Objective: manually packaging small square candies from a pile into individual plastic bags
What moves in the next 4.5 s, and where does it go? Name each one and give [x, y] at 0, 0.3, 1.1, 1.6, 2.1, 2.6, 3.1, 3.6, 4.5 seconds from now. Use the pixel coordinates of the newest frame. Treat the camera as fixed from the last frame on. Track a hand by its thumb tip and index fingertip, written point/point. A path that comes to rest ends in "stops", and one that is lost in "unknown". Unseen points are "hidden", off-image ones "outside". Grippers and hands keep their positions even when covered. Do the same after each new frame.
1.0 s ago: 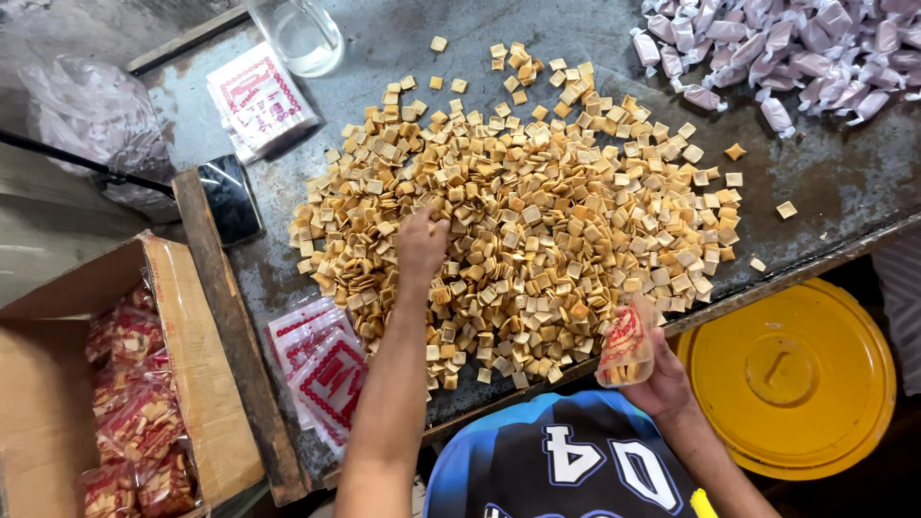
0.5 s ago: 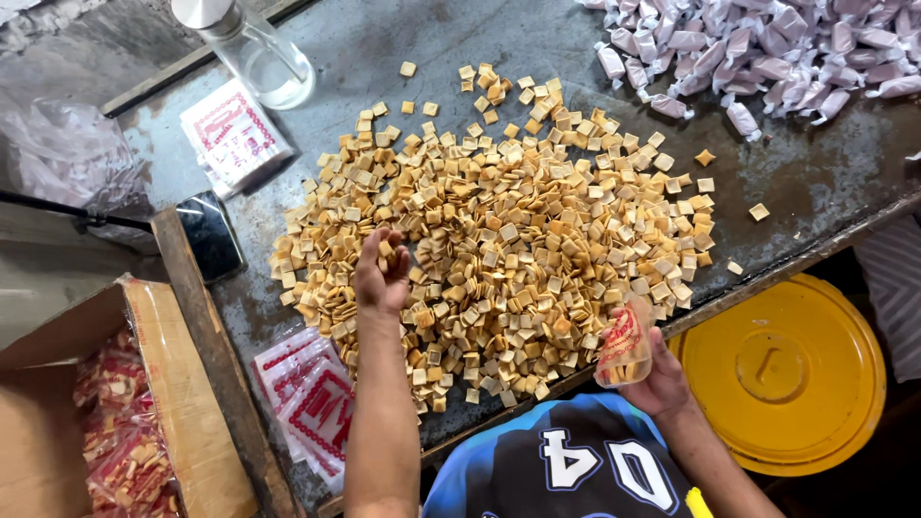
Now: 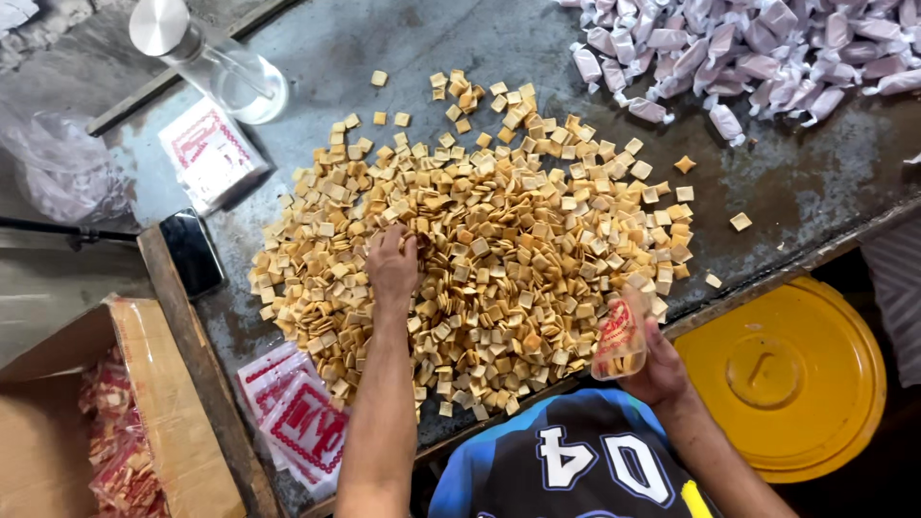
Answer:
clear plastic bag with red print: [620, 337] [610, 317] [543, 335] [521, 341] [538, 331] [549, 314] [588, 321] [571, 343] [612, 328]
handful of small square golden candies: [401, 240] [406, 276] hidden hidden hidden hidden hidden hidden hidden
left hand: [413, 238]/[407, 231] [400, 250]/[400, 254] [498, 354]/[504, 344] [464, 352]/[464, 352] [527, 336]/[532, 301] [532, 341]/[530, 281] [394, 225]/[396, 216] [434, 291]/[431, 282] [440, 287]/[430, 277]
right hand: [655, 320]/[611, 303] [641, 295]/[596, 287] [572, 312]/[552, 301] [561, 323]/[544, 300] [560, 305]/[523, 296] [573, 317]/[532, 279] [633, 292]/[574, 282] [619, 336]/[568, 314] [660, 319]/[606, 298]

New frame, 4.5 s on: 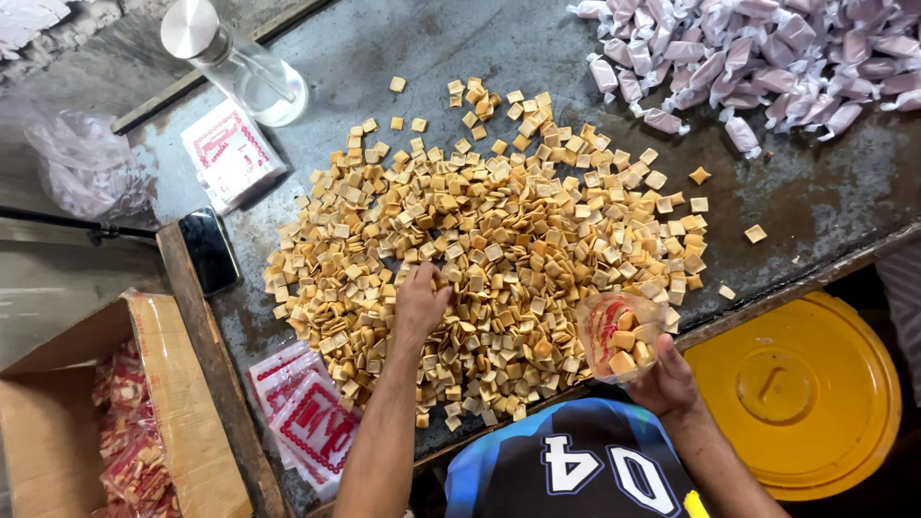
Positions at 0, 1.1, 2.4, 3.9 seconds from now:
clear plastic bag with red print: [622, 337] [618, 357] [673, 326] [523, 365]
handful of small square golden candies: hidden [407, 305] [451, 195] [507, 344]
left hand: [451, 292]/[441, 281] [407, 278]/[408, 274] [461, 196]/[455, 188] [491, 360]/[521, 338]
right hand: [670, 330]/[617, 308] [664, 353]/[615, 322] [725, 319]/[675, 289] [554, 334]/[525, 336]

